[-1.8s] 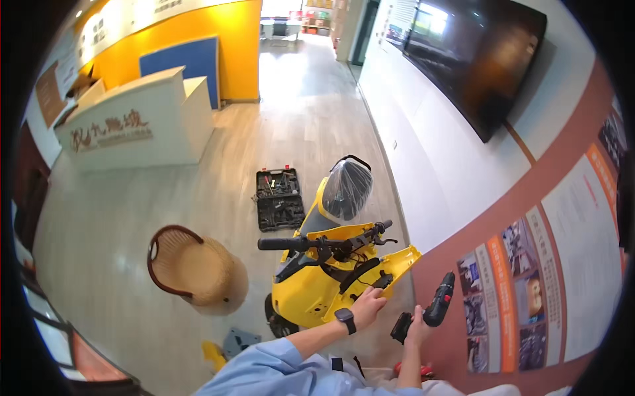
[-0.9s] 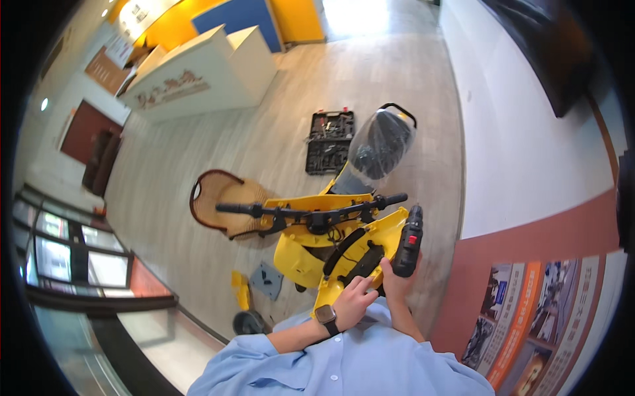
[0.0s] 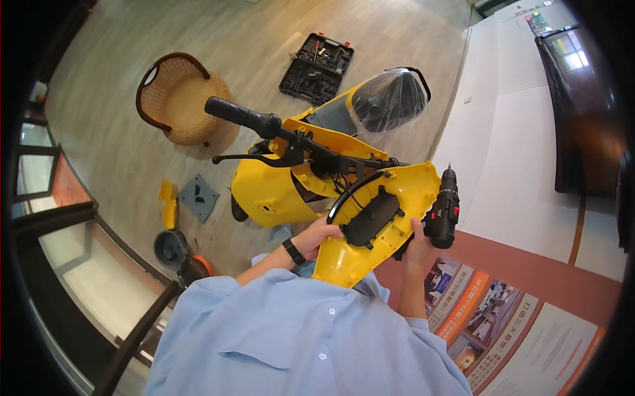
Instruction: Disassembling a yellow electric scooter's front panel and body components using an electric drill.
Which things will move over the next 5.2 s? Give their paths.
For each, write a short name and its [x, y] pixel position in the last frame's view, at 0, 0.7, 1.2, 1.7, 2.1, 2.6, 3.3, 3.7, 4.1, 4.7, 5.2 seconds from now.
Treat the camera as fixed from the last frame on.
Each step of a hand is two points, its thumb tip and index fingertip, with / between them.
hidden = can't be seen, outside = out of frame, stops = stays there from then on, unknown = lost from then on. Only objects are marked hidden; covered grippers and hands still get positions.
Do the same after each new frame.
black cordless drill: [443, 212] [421, 245] [412, 255] [411, 252] [409, 256] [404, 257] [408, 255] [412, 253] [408, 256] stops
yellow handlebar cover panel: [382, 224] [357, 243] stops
black instrument display unit: [373, 219] [352, 228] stops
left hand: [343, 236]/[355, 220] [337, 230]/[348, 208] [335, 232]/[345, 209] [336, 231]/[347, 210] [338, 230]/[348, 208] [333, 230]/[347, 206] stops
right hand: [416, 218]/[424, 212] [431, 274]/[425, 260] [425, 270]/[424, 263] [425, 266]/[426, 261] [421, 270]/[415, 256] [421, 270]/[412, 253] [420, 270]/[411, 254] [422, 269]/[421, 260] [419, 271]/[418, 263] [418, 272]/[416, 263] [418, 274]/[412, 263]

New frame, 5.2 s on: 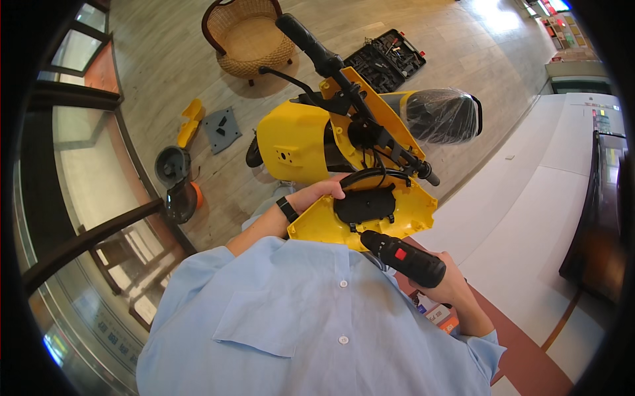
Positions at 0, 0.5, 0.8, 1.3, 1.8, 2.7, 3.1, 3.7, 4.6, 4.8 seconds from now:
black cordless drill: [406, 259] [404, 256] [405, 256] [417, 257] [408, 241] [448, 231] [444, 221] stops
right hand: [411, 283]/[409, 269] [411, 279]/[409, 266] [413, 278]/[415, 267] [416, 280]/[418, 269] [403, 241]/[417, 224] [434, 231]/[435, 221] [419, 231]/[430, 219] stops

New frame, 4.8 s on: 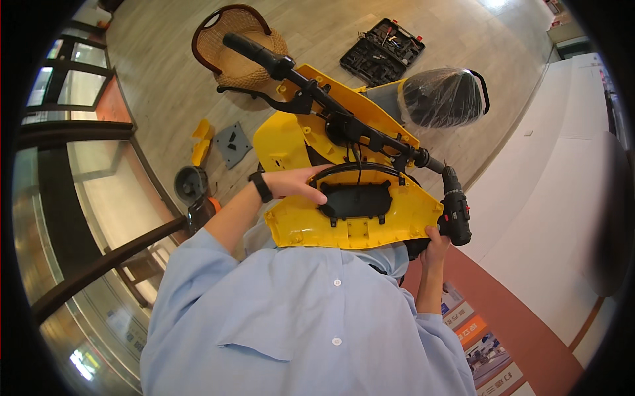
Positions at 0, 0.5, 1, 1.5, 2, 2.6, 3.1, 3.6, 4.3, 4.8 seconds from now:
black cordless drill: [455, 210] [499, 244] [426, 250] [414, 250] [412, 251] [407, 251] [410, 249] [412, 254] [423, 228] [425, 221]
left hand: [326, 195]/[337, 169] [314, 199]/[339, 172] [315, 192]/[339, 170] [315, 195]/[342, 173] stops
right hand: [426, 227]/[436, 211] [486, 251]/[484, 238] [423, 271]/[429, 263] [414, 271]/[414, 258] [415, 273]/[416, 259] [414, 265]/[414, 251] [421, 271]/[414, 247] [421, 271]/[421, 260] [420, 249]/[425, 242] [418, 243]/[426, 239]

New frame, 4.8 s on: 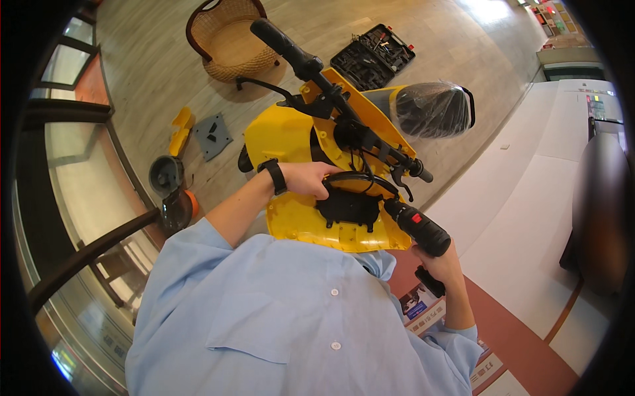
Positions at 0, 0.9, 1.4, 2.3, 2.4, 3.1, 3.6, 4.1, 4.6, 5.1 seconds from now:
black cordless drill: [420, 228] [422, 214] [422, 217] [416, 236] [394, 235] [380, 219] [373, 206] [380, 204] [386, 208] [457, 241]
left hand: [320, 196]/[346, 181] [321, 200]/[350, 186] [320, 202]/[347, 185] [344, 171]/[344, 181] [345, 169]/[346, 181] [347, 165]/[353, 185] [348, 168]/[355, 188] [348, 169]/[356, 186] [350, 169]/[355, 185] [344, 177]/[345, 179]
right hand: [414, 248]/[420, 244] [425, 235]/[428, 226] [424, 238]/[427, 230] [411, 258]/[412, 245] [391, 257]/[394, 241] [380, 245]/[385, 235] [385, 232]/[389, 217] [388, 229]/[392, 214] [392, 235]/[397, 222] [430, 257]/[439, 235]

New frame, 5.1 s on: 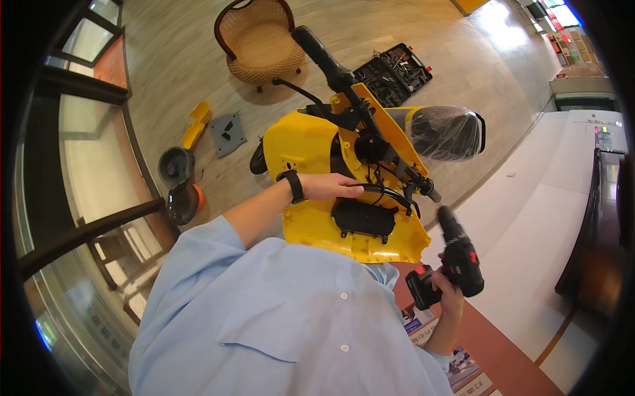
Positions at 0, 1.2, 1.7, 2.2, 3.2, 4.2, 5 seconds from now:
black cordless drill: [460, 259] [441, 240] stops
black instrument display unit: [364, 219] [366, 220] [368, 219] [367, 219] [378, 220] [384, 222] [391, 221]
left hand: [361, 188]/[360, 191] [351, 196]/[347, 179] [334, 218]/[331, 214] [335, 214]/[331, 214] [356, 234]/[372, 212] [361, 227]/[372, 221] [370, 220]/[378, 215]
right hand: [434, 272]/[443, 253] [417, 257]/[428, 237] stops

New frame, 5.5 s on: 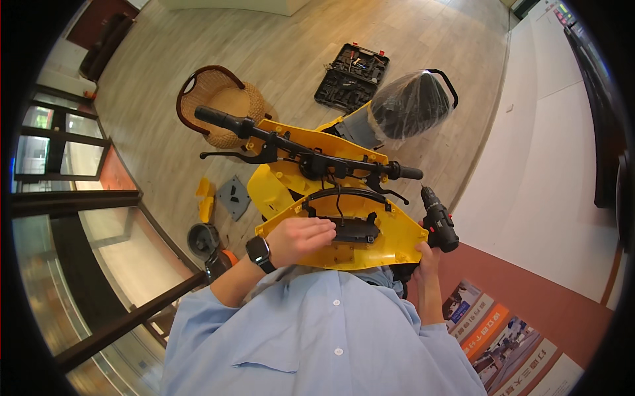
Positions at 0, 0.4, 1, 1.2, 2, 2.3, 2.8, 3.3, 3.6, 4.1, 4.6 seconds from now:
black cordless drill: [439, 223] [440, 221] [439, 220] [441, 221] [448, 229] [450, 232] [464, 275] [443, 317] [441, 318] [468, 297] [490, 266]
yellow handlebar cover panel: [351, 243] [348, 242] [350, 239] [350, 240] [354, 240] [356, 238] [379, 265] [379, 276] [381, 277] [405, 271] [424, 252]
black instrument display unit: [349, 231] [346, 227] [352, 224] [337, 222] [317, 209] [308, 197] [302, 188] [285, 185] [284, 188] [287, 213] [294, 241]
left hand: [326, 240]/[331, 233] [327, 245]/[331, 235] [330, 238]/[334, 225] [316, 225]/[319, 216] [288, 204]/[296, 201] [277, 194]/[286, 191] [275, 187]/[290, 180] [263, 180]/[281, 177] [258, 186]/[273, 180] [279, 227]/[279, 210] [292, 255]/[290, 234]
right hand: [417, 246]/[426, 222] [418, 245]/[426, 220] [418, 243]/[426, 219] [419, 245]/[427, 221] [424, 250]/[434, 226] [425, 253]/[436, 230] [439, 290]/[451, 272] [417, 322]/[425, 311] [416, 323]/[423, 311] [447, 307]/[449, 295] [471, 280]/[472, 268]

